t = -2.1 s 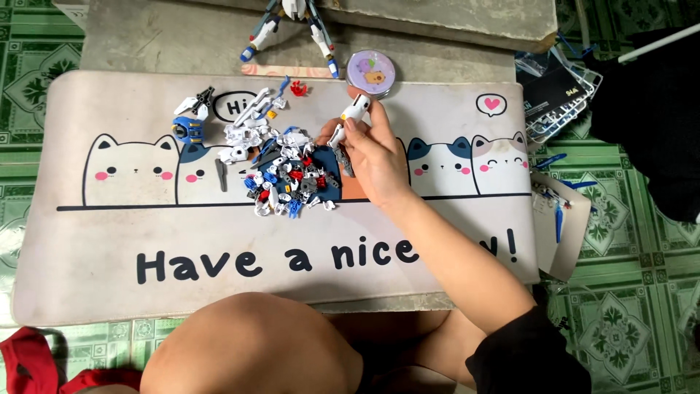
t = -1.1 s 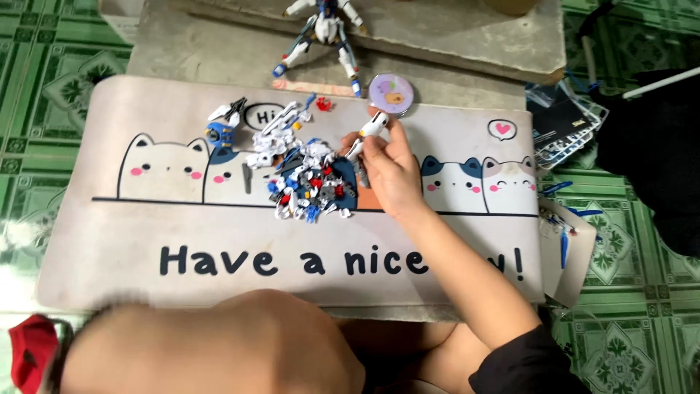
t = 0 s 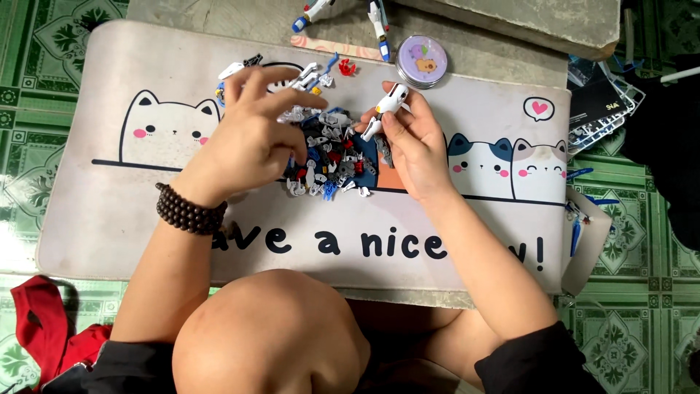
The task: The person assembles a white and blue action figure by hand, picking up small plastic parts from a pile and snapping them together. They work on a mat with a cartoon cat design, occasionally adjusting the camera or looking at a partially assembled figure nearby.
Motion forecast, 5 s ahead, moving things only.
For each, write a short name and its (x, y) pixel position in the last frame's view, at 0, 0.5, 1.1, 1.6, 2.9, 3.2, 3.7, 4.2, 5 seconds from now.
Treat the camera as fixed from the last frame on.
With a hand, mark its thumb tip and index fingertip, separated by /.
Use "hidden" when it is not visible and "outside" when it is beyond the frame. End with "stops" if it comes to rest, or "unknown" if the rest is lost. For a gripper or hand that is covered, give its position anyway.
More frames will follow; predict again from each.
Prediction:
left hand: (283, 143)/(297, 163) (282, 124)/(333, 125) (289, 131)/(338, 124) (260, 95)/(281, 113) (280, 101)/(297, 98) (274, 99)/(296, 93) (294, 117)/(309, 116) (273, 107)/(306, 100) (297, 126)/(321, 128)

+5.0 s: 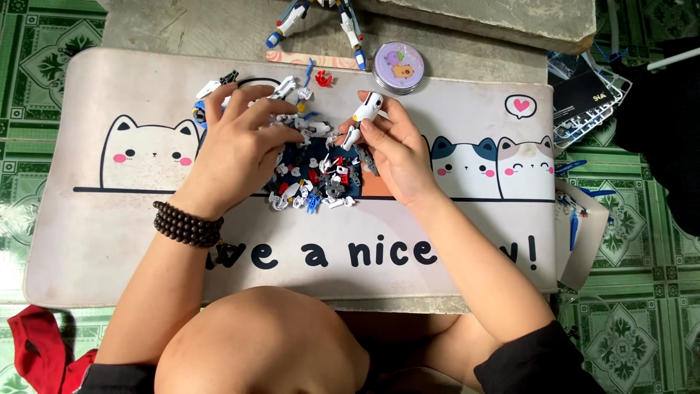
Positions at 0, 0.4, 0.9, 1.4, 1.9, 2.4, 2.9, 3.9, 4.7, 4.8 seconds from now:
white action figure leg assembly: (362, 115) (363, 114) (367, 114) (372, 114) (373, 113) (374, 111) (376, 109) (381, 105) (380, 110) (375, 112)
left hand: (275, 139)/(299, 139) (270, 139)/(288, 142) (271, 146)/(313, 134) (278, 136)/(313, 140) (324, 174)/(327, 159) (339, 170)/(351, 166) (348, 160)/(346, 165) (366, 158)/(352, 167) (346, 138)/(347, 141) (343, 134)/(344, 131)
right hand: (365, 124)/(359, 98) (368, 123)/(370, 88) (371, 120)/(375, 89) (375, 117)/(378, 88) (380, 115)/(380, 88) (378, 117)/(383, 87) (374, 120)/(382, 85) stops

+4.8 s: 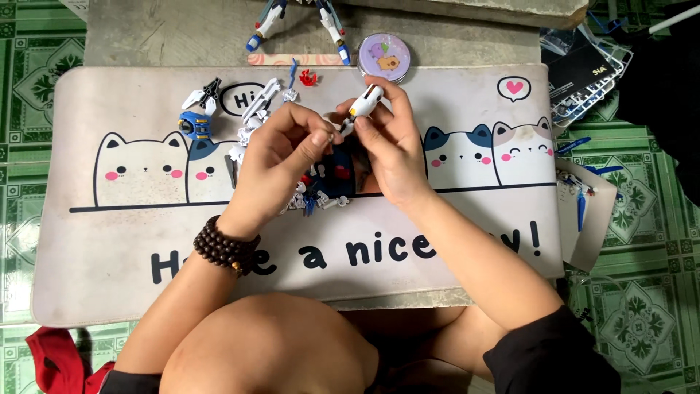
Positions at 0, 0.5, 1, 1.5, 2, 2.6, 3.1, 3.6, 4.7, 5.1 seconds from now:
white action figure leg assembly: (360, 107) (352, 118) (348, 123) (351, 120) (351, 119) (351, 122) (351, 122) (350, 125) (355, 117) (346, 121)
tiny white plastic part: (334, 127) (318, 126) (330, 134) (332, 129) (329, 128) (327, 129) (328, 129) (329, 132) (334, 134) (334, 133)
left hand: (327, 134)/(328, 130) (311, 122)/(299, 107) (326, 127)/(307, 117) (327, 129)/(314, 111) (330, 132)/(311, 109) (328, 133)/(308, 109) (329, 133)/(309, 108) (329, 136)/(313, 111) (336, 138)/(334, 126) (318, 142)/(319, 118)
right hand: (360, 118)/(371, 79) (352, 130)/(362, 88) (340, 135)/(356, 97) (345, 132)/(359, 93) (344, 132)/(360, 93) (348, 133)/(362, 96) (349, 132)/(364, 94) (350, 136)/(363, 100) (348, 129)/(352, 88) (347, 134)/(360, 96)

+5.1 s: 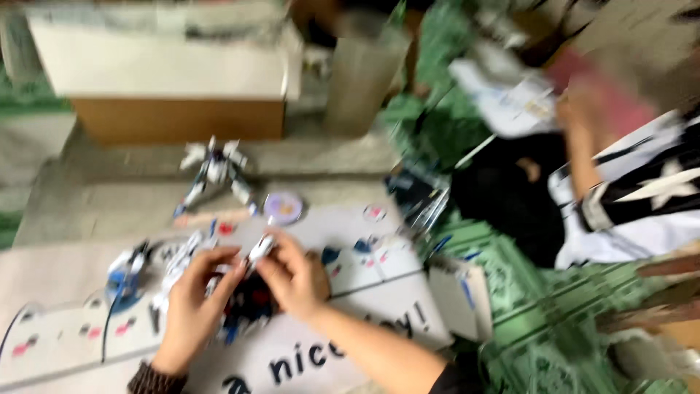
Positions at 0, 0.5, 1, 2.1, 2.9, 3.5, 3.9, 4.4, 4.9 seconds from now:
left hand: (238, 270)/(237, 253) (248, 268)/(250, 258) (250, 269)/(249, 259) (242, 275)/(247, 264) (242, 276)/(245, 271) (241, 276)/(246, 265) (244, 277)/(245, 268) (244, 276)/(246, 270) (238, 272)/(241, 269)
right hand: (260, 260)/(268, 232) (263, 262)/(266, 232) (264, 264)/(271, 242) (262, 267)/(266, 239) (256, 271)/(255, 264) stops

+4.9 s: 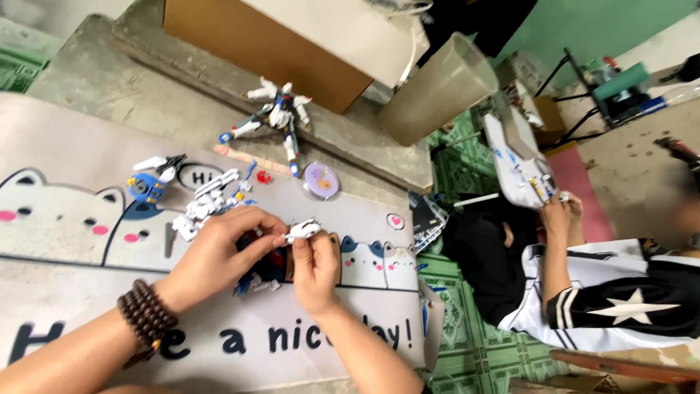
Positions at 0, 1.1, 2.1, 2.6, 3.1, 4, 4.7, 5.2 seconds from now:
white action figure leg assembly: (302, 231) (300, 214) (301, 207) (319, 205) (320, 218) (321, 225) (311, 220) (312, 219)
tiny white plastic part: (287, 236) hidden hidden hidden hidden hidden (294, 228) (296, 223)
left hand: (282, 238)/(284, 236) (316, 19)/outside (237, 333)/(250, 313) (295, 206)/(300, 194) (300, 237)/(308, 232) (299, 244)/(307, 237) (287, 235)/(290, 224) (291, 230)/(293, 227)
right hand: (301, 233)/(295, 239) (301, 223)/(288, 231) (300, 215)/(290, 218) (305, 207)/(291, 216) (320, 225)/(309, 232) (320, 235)/(310, 224) (313, 231)/(305, 224) (312, 226)/(307, 228)

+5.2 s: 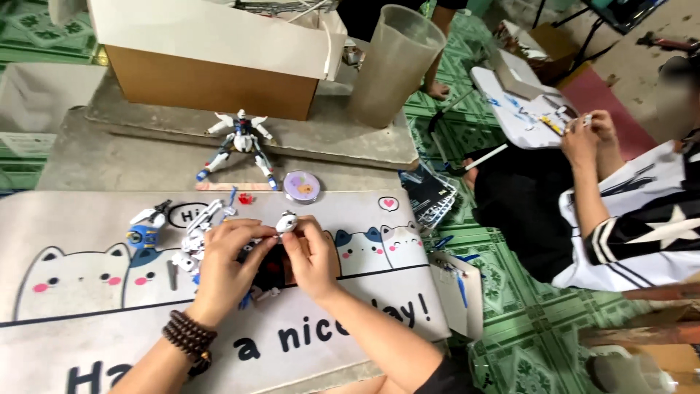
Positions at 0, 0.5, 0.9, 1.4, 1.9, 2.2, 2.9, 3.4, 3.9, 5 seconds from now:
white action figure leg assembly: (285, 224) (338, 196) (281, 225) (299, 241) (279, 230) (274, 225) (281, 217) (281, 217) (288, 221) (281, 225)
tiny white plastic part: (275, 232) (272, 227) (271, 231) (256, 221) (257, 222) (247, 216) (266, 226) (265, 230) (270, 231) (273, 235)
left hand: (271, 239)/(272, 236) (266, 235)/(269, 227) (268, 236)/(270, 228) (255, 228)/(255, 219) (256, 226)/(255, 218) (245, 218)/(245, 214) (264, 233)/(265, 226) (264, 232)/(265, 228) (264, 232)/(264, 231) (272, 237)/(271, 233)
right hand: (285, 231)/(284, 234) (335, 202)/(330, 198) (280, 235)/(278, 232) (301, 243)/(295, 227) (280, 236)/(280, 231) (273, 235)/(276, 241) (282, 227)/(280, 228) (281, 226)/(280, 233) (286, 227)/(283, 231) (283, 232)/(278, 236)

